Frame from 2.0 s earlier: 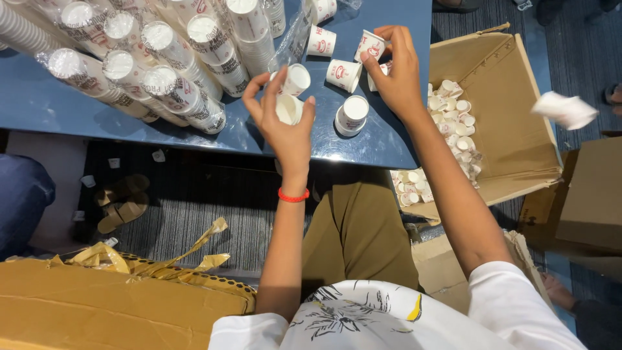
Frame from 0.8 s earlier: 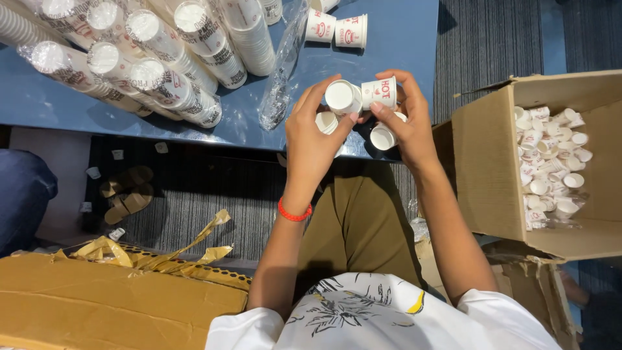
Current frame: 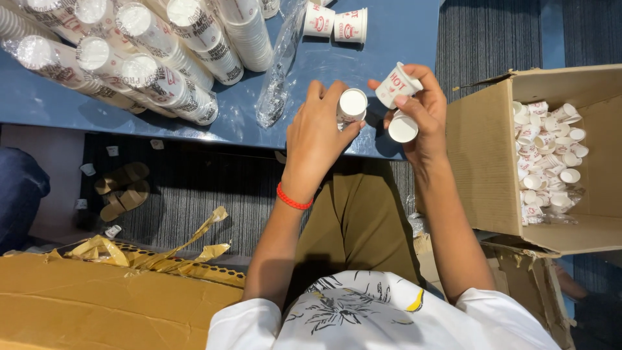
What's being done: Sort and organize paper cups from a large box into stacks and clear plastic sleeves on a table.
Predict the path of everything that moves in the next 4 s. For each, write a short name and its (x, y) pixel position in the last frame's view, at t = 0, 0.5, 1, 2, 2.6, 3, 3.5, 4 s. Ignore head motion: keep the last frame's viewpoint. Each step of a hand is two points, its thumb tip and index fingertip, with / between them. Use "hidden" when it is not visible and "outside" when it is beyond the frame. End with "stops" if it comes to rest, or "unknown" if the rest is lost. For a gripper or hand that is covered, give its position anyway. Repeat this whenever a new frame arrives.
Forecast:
tall stack of paper cups: (348, 96) (348, 96) (348, 96) (340, 100) (349, 103) (348, 106) (346, 112) (346, 112)
white paper cup: (313, 143) (305, 160) (306, 132) (343, 91) (351, 97) hidden hidden hidden
white paper cup: (398, 87) (412, 88) (360, 96) hidden hidden hidden hidden hidden
white paper cup: (403, 126) (424, 137) (381, 119) (401, 91) (382, 60) (353, 93) hidden hidden
white paper cup: (351, 26) (351, 26) (351, 26) (351, 26) (351, 26) (351, 26) (354, 9) (370, 20)
left hand: (363, 125)/(346, 96) (292, 131)/(302, 129) (286, 135)/(301, 122) (359, 106)/(334, 80) (366, 114)/(344, 85) (359, 124)/(340, 82) (327, 42)/outside (335, 26)/outside
right hand: (401, 94)/(405, 68) (427, 97)/(412, 78) (357, 112)/(362, 79) (433, 57)/(410, 34) (365, 84)/(391, 45) (353, 107)/(358, 102) (349, 52)/(344, 16) (356, 48)/(351, 19)

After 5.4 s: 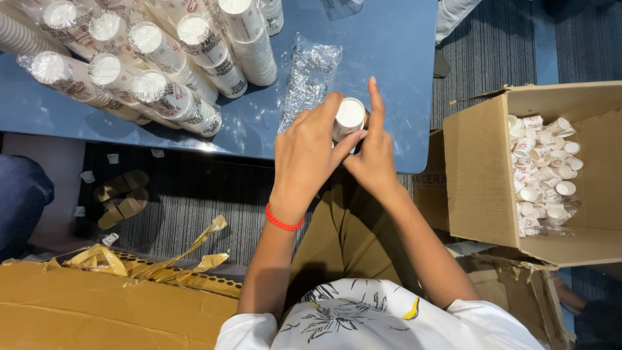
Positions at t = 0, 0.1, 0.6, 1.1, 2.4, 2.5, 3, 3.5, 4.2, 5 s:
tall stack of paper cups: (348, 120) (342, 117) (342, 117) (340, 113) (332, 89) stops
bunch of paper cups: hidden hidden hidden hidden hidden hidden hidden (442, 177) (464, 162) outside
left hand: (366, 135)/(342, 101) (358, 135)/(326, 96) (317, 163)/(312, 134) (352, 132)/(310, 96) (430, 159)/(419, 151) (420, 167)/(408, 168) (414, 158)/(402, 164) (422, 158)/(412, 169) (449, 156)/(442, 166) (594, 161)/(589, 164)
right hand: (337, 141)/(380, 82) (339, 146)/(387, 81) (346, 174)/(356, 157) (348, 128)/(369, 92) (467, 165)/(480, 160) (485, 163)/(506, 160) (479, 162)/(493, 166) (439, 167)/(454, 162) (460, 160)/(473, 155) (608, 173)/outside

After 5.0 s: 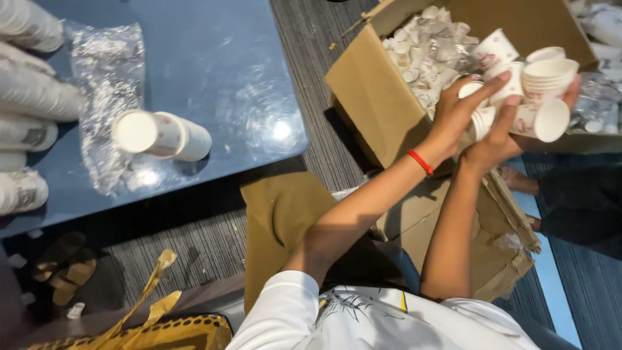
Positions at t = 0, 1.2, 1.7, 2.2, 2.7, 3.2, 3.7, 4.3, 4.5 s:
tall stack of paper cups: (163, 136) (163, 136) (163, 136) (163, 136) (163, 136) (163, 136) (174, 130) (183, 139) (186, 142)
bunch of paper cups: (520, 87) (149, 47) (62, 78) (35, 109) outside stops
white paper cup: hidden hidden hidden hidden (168, 4) (181, 10) (157, 110) (110, 145) (162, 138)
white paper cup: hidden hidden hidden outside outside (231, 3) (208, 92) (133, 187) (185, 129)
right hand: (503, 96)/(559, 85) outside (128, 21)/outside (145, 3)/outside outside (202, 18)/outside (172, 117)/(169, 66) (142, 190)/(68, 173) (151, 167)/(125, 131)

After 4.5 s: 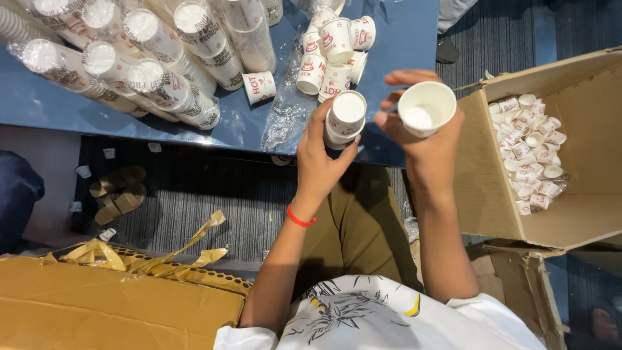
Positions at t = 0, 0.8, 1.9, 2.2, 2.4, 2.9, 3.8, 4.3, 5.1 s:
tall stack of paper cups: (344, 122) (343, 121) (343, 108) stops
clear plastic sleeve: (289, 107) (289, 107) (271, 111) (253, 99) (210, 104) (236, 100) (226, 105) (241, 102) (310, 150)
white paper cup: (426, 109) (344, 111) hidden hidden hidden hidden hidden hidden hidden
white paper cup: (311, 74) (311, 74) (311, 74) (311, 74) (311, 74) (311, 74) (282, 68) (413, 39) (344, 97)
left hand: (357, 138)/(334, 100) (352, 147)/(329, 105) (254, 166)/(251, 151) (229, 174)/(211, 174) (237, 167)/(229, 156) (270, 171)/(264, 156) (265, 171)/(257, 156) (273, 172)/(268, 159) (297, 192)/(296, 172)
right hand: (366, 127)/(379, 93) (341, 136)/(348, 101) (337, 134)/(375, 73) (351, 124)/(386, 75) (374, 95)/(380, 75) (337, 87)/(321, 59) (285, 63)/(281, 48) (413, 68)/(406, 19) (348, 176)/(399, 107)

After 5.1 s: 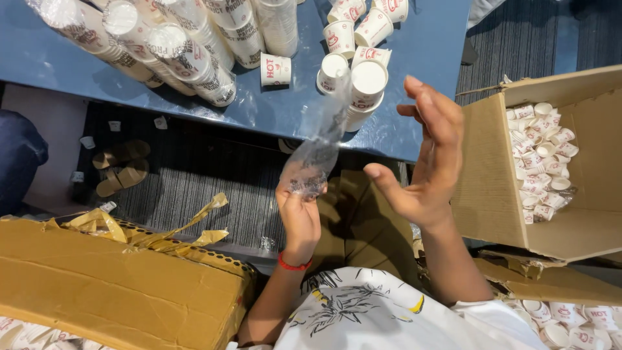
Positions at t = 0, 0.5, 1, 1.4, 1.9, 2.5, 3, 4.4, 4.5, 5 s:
tall stack of paper cups: (363, 96) (363, 96) (363, 96) (363, 96) (363, 96) (392, 148) (399, 150) (325, 147) (328, 164) (236, 84)
clear plastic sleeve: (321, 141) (369, 240) (343, 238) (340, 225) (334, 133) (406, 150) (400, 151) (325, 147) (328, 164) (235, 84)
left hand: (303, 183)/(304, 162) (279, 171)/(312, 147) (343, 174)/(334, 174) (333, 164)/(321, 158) (341, 106)/(341, 65) (353, 171)/(355, 146) (415, 218)/(409, 217) (297, 144)/(292, 144) (283, 148)/(296, 146) (271, 144)/(253, 129)
right hand: (365, 164)/(423, 97) (388, 171)/(387, 156) (364, 174)/(378, 171) (389, 149)/(405, 142) (386, 80)/(383, 65) (375, 183)/(379, 160) (424, 184)/(436, 195) (355, 182)/(387, 148) (337, 196)/(363, 173) (245, 109)/(225, 65)

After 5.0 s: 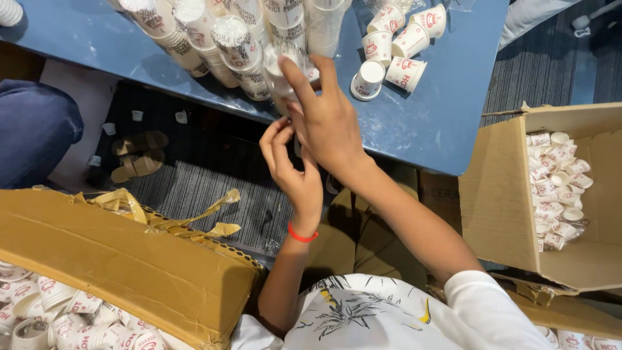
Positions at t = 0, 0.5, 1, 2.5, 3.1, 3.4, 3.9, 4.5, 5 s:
tall stack of paper cups: (289, 80) (278, 63) stops
clear plastic sleeve: (289, 80) (278, 63) stops
bunch of paper cups: (398, 47) (398, 47) (398, 47) (398, 47) (405, 29) hidden hidden hidden hidden
short stack of paper cups: (368, 81) (369, 86) (363, 91) (383, 119) (389, 123) stops
white paper cup: (410, 41) (410, 41) (410, 41) (410, 41) (413, 40) (409, 52) (421, 58) (428, 102) (430, 126)
pair of paper cups: hidden hidden hidden hidden (391, 24) (395, 8) (379, 35) (358, 71) (346, 101)
left hand: (308, 141)/(293, 125) (335, 110)/(332, 70) (337, 91)/(326, 62) (384, 136)/(376, 106) (390, 63)/(401, 27) (395, 66)/(419, 4) (394, 17)/(400, 6) (368, 82)/(356, 48) (369, 108)/(343, 83)
right hand: (290, 105)/(284, 60) (362, 98)/(363, 64) (353, 110)/(368, 69) (377, 131)/(394, 113) (403, 62)/(417, 20) (399, 72)/(409, 29) (410, 73)/(420, 41) (420, 99)/(425, 82) (452, 110)/(439, 96)

